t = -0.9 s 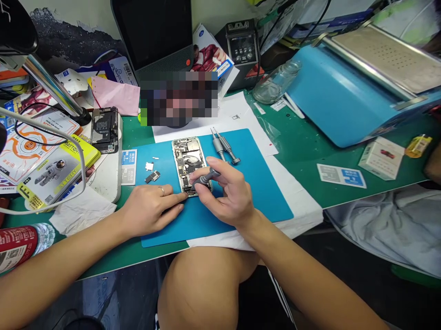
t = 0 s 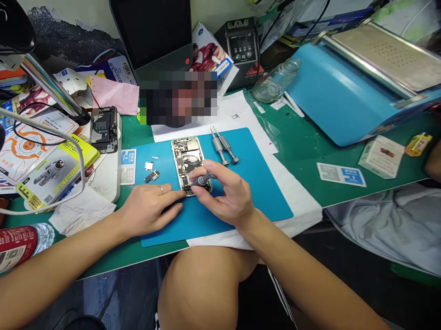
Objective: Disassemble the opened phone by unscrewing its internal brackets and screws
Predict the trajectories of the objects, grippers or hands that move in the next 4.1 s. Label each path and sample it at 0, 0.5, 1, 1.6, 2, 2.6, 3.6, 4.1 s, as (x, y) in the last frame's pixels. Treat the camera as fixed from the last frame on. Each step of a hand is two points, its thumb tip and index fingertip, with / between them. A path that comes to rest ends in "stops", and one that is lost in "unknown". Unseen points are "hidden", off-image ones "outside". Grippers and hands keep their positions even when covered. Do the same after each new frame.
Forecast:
gray precision screwdriver: (201, 181) (200, 182) (211, 172) (209, 174) (215, 170) (216, 169) (253, 141) (228, 143)
left hand: (182, 205)/(185, 196) (181, 205)/(185, 196) (181, 204)/(185, 195) (182, 209)/(192, 200) (176, 196)/(179, 194) (166, 190)/(172, 183) (181, 210)/(187, 199) (181, 209)/(187, 199)
right hand: (193, 188)/(205, 165) (196, 189)/(205, 168) (202, 181)/(217, 149) (200, 186)/(214, 153) (206, 180)/(228, 148) (208, 177)/(227, 147) (253, 148)/(236, 142) (236, 159)/(225, 149)

